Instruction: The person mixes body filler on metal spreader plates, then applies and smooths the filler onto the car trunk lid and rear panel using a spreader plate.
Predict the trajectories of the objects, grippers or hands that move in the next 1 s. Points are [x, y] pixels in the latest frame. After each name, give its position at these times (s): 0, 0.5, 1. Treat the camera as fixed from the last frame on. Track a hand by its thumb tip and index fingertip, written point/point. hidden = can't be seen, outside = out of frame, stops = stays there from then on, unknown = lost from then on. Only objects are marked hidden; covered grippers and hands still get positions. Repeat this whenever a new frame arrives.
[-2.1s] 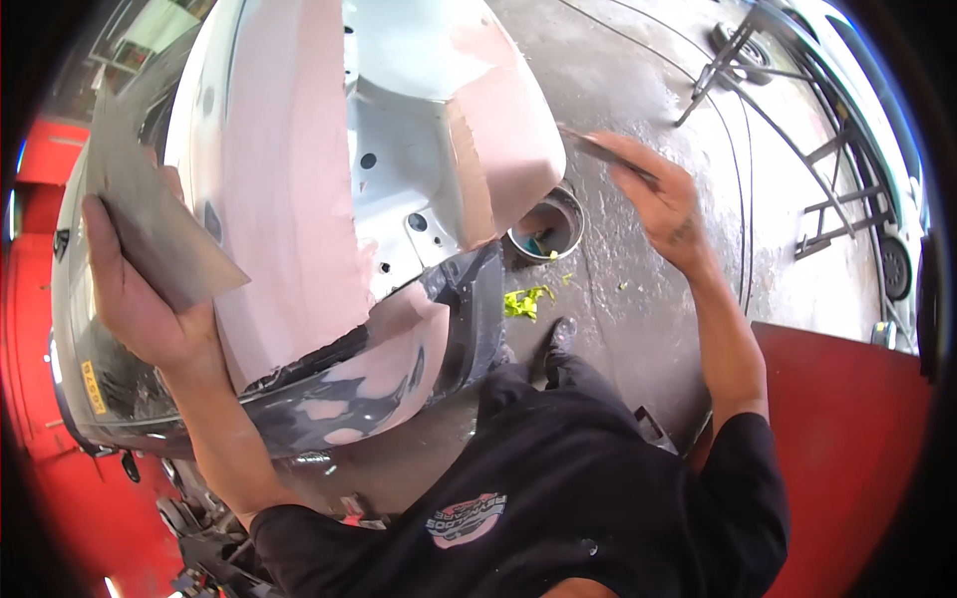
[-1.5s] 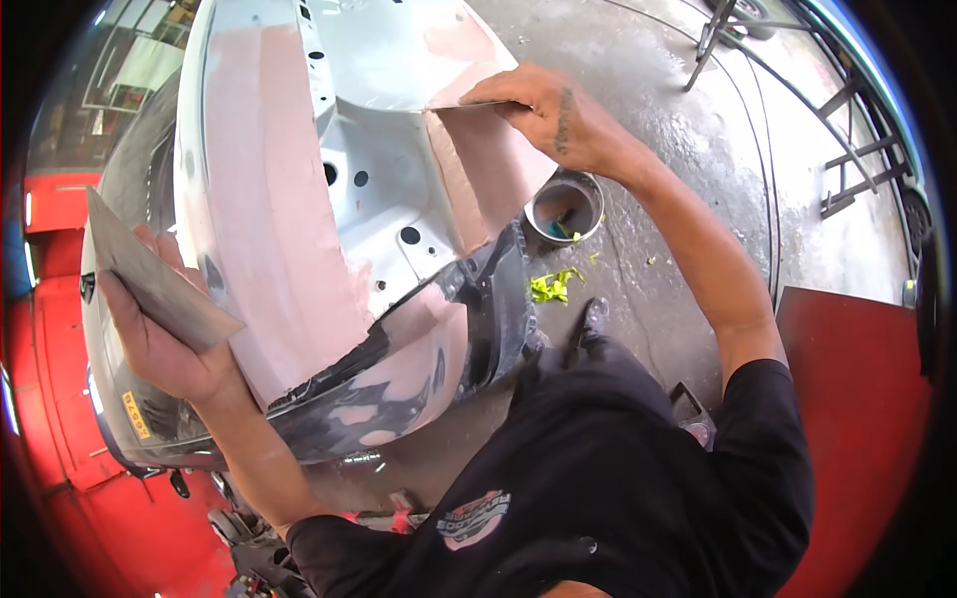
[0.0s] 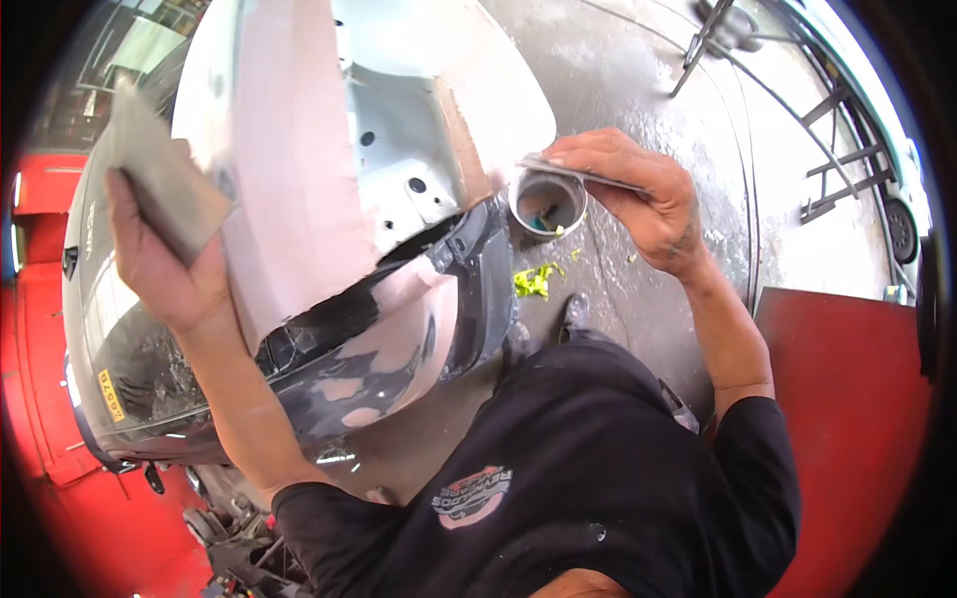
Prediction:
large metal spreader plate: [165, 176] [184, 160] [212, 175]
small metal spreader plate: [580, 175] [282, 111] [470, 72]
right hand: [607, 194]/[563, 161] [348, 145]/[256, 150] [507, 83]/[466, 76]

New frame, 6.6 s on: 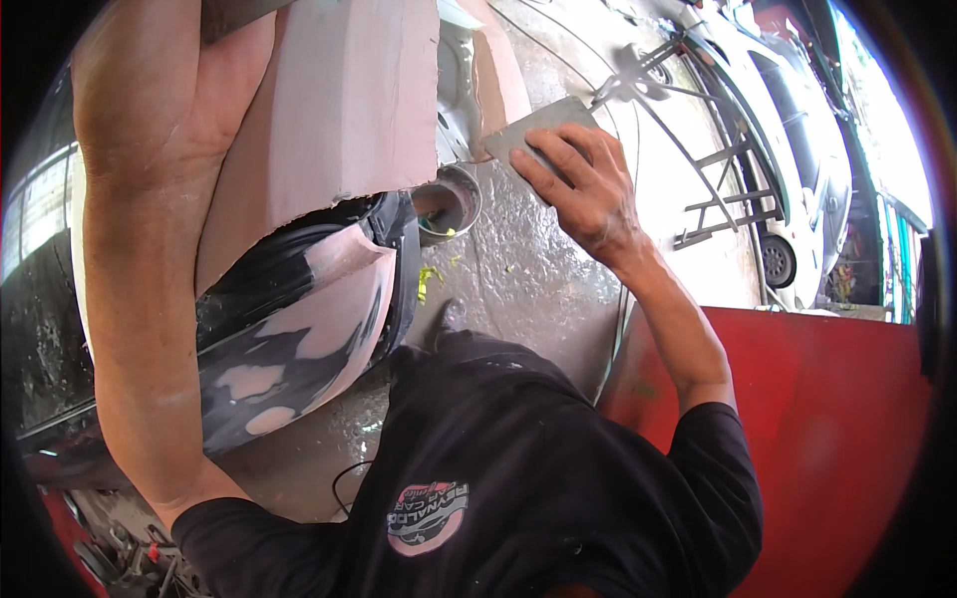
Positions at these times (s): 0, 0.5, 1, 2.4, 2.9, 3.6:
small metal spreader plate: [541, 139] [547, 156] [549, 95] [532, 72] [541, 109] [543, 153]
right hand: [549, 183]/[522, 154] [552, 202]/[524, 173] [559, 130]/[531, 98] [538, 100]/[511, 73] [552, 144]/[520, 116] [551, 197]/[523, 166]

